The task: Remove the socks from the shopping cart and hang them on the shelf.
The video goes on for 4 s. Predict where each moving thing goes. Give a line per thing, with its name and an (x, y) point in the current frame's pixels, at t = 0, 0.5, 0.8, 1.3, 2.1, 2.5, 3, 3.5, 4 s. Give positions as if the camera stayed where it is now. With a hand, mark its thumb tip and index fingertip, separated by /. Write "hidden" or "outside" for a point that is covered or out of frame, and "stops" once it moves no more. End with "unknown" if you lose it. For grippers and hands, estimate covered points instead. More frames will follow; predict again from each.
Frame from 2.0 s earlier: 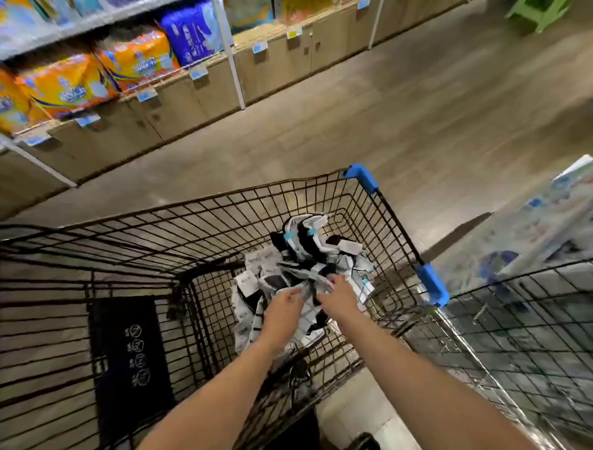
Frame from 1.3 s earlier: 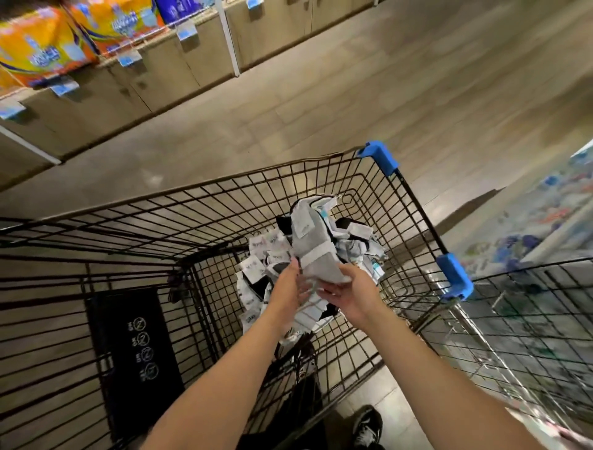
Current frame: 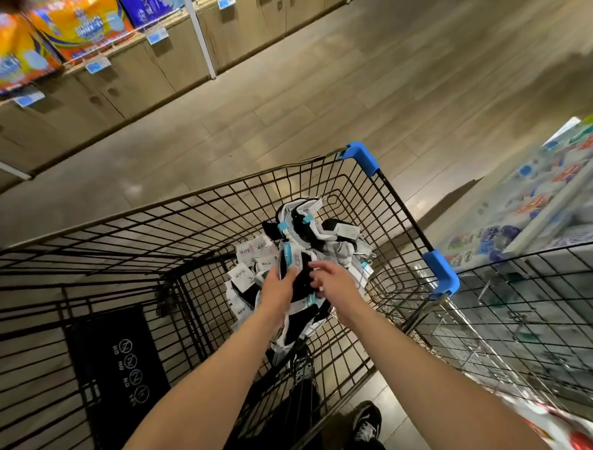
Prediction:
gray sock pack with white band: (312, 295) (305, 280) stops
black sock pack with teal label: (297, 281) (292, 263) (293, 267) (294, 288) (420, 305) (591, 346) outside outside outside
black sock pack with teal label: (307, 230) (306, 226) (306, 238) (325, 266) (508, 338) outside outside hidden hidden
left hand: (296, 267)/(294, 264) (288, 244)/(288, 239) (290, 247)/(290, 240) (285, 260)/(282, 255) (442, 282)/(431, 268) outside outside outside outside
right hand: (317, 274)/(307, 265) (307, 233)/(318, 216) (316, 233)/(311, 231) (337, 279)/(334, 258) (503, 331)/(514, 289) outside outside unknown

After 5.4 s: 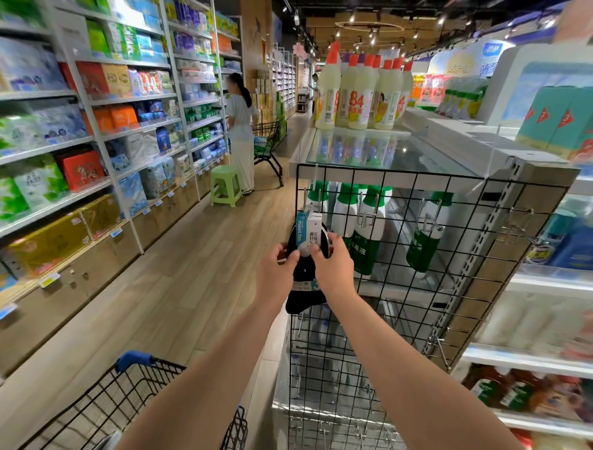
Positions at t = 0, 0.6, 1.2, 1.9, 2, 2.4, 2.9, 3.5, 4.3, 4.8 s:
black sock pack with teal label: (174, 434) (174, 434) (174, 434) (174, 434) (174, 434) (174, 434) (174, 434) (174, 434) (135, 449) (153, 425)
left hand: (296, 250)/(296, 244) (259, 334)/(266, 341) outside outside outside outside outside outside outside (98, 449)/(98, 443)
right hand: (316, 244)/(323, 233) (268, 333)/(266, 327) (163, 440)/(160, 439) outside outside outside/(151, 449) outside (161, 432)/(171, 419) outside/(122, 418) (127, 418)/(130, 416)

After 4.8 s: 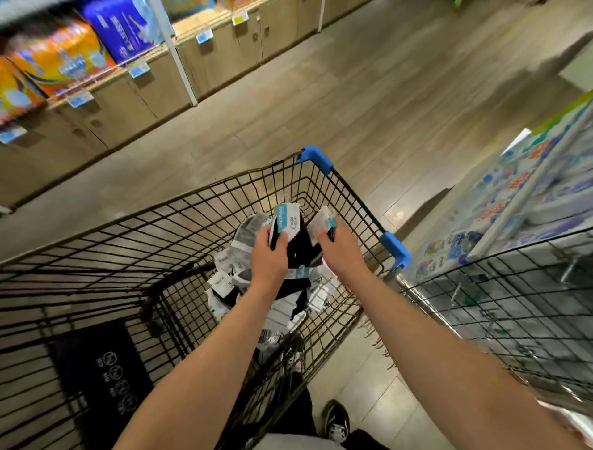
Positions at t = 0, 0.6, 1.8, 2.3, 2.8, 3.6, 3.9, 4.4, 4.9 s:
black sock pack with teal label: (295, 255) (352, 276) outside outside outside outside outside outside hidden
black sock pack with teal label: (321, 237) (404, 284) outside outside outside hidden hidden hidden hidden
left hand: (285, 233)/(283, 226) (368, 269)/(371, 265) outside outside outside outside outside (332, 317)/(345, 319) (276, 285)/(279, 281)
right hand: (314, 225)/(314, 223) (394, 286)/(404, 257) outside outside outside outside outside (380, 308)/(372, 300) (297, 271)/(294, 262)

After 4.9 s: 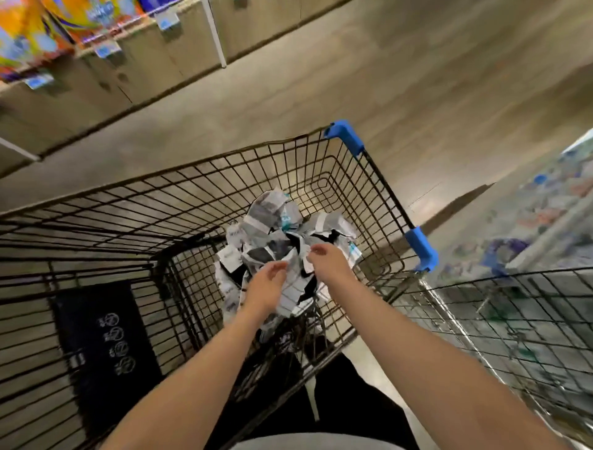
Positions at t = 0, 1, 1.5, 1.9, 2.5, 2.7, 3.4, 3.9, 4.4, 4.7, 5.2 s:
light gray sock pack with teal label: hidden (304, 235) (309, 251) (298, 255) (281, 252) (271, 250) (268, 248) (271, 245) (289, 234) (306, 232) (472, 321)
black and gray sock pack with teal label: (266, 212) (266, 212) (266, 212) (266, 212) (266, 212) (266, 212) (270, 203) (266, 210) (323, 216) (354, 238) outside
left hand: (285, 270)/(289, 266) (294, 230)/(290, 230) (297, 246)/(300, 240) (290, 239)/(288, 236) (266, 231)/(265, 229) (254, 227)/(251, 224) (247, 220)/(242, 217) (255, 212)/(254, 205) (278, 190)/(282, 185) (303, 200)/(307, 196) (542, 317)/(525, 323)
right hand: (310, 258)/(308, 248) (322, 238)/(315, 242) (318, 243)/(317, 240) (308, 248)/(306, 233) (297, 232)/(292, 227) (292, 223)/(291, 217) (276, 197)/(280, 197) (266, 211)/(259, 196) (318, 184)/(326, 177) (362, 196)/(368, 191) outside

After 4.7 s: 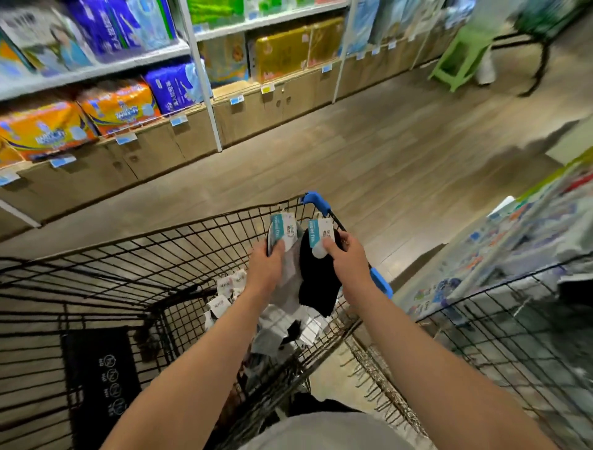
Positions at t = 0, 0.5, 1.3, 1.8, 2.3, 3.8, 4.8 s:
light gray sock pack with teal label: (286, 267) (412, 331) outside outside outside outside outside
black and gray sock pack with teal label: (320, 265) (475, 373) outside outside outside hidden hidden
left hand: (284, 240)/(286, 237) (429, 298)/(424, 306) outside outside outside (439, 373)/(443, 366) (282, 297)/(280, 294)
right hand: (324, 237)/(329, 234) (502, 329)/(505, 319) outside outside outside (480, 388)/(467, 374) (280, 300)/(287, 309)

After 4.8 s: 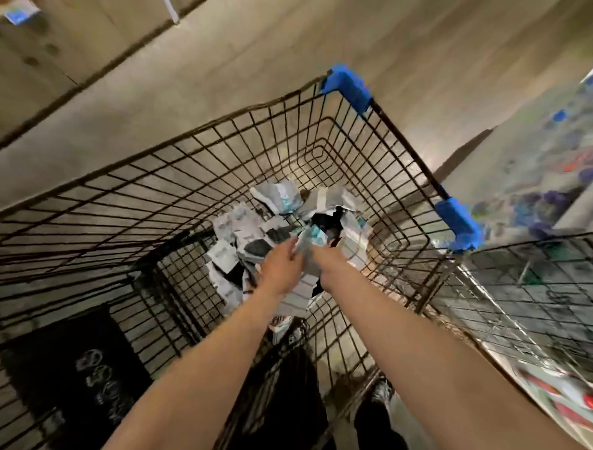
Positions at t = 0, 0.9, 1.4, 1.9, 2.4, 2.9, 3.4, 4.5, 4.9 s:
gray sock pack with teal label: (309, 251) (283, 274) (262, 267) (268, 261) (304, 241) outside outside hidden hidden
dark gray sock pack with teal label: hidden (305, 238) (294, 237) (296, 224) (366, 226) outside outside hidden hidden
left hand: (307, 247)/(302, 239) (278, 255)/(273, 252) (253, 250)/(250, 250) (256, 239)/(252, 238) (295, 222)/(289, 216) outside outside unknown
right hand: (302, 245)/(311, 252) (313, 254)/(308, 249) (287, 239)/(297, 235) (301, 234)/(303, 217) (372, 207)/(380, 196) outside unknown

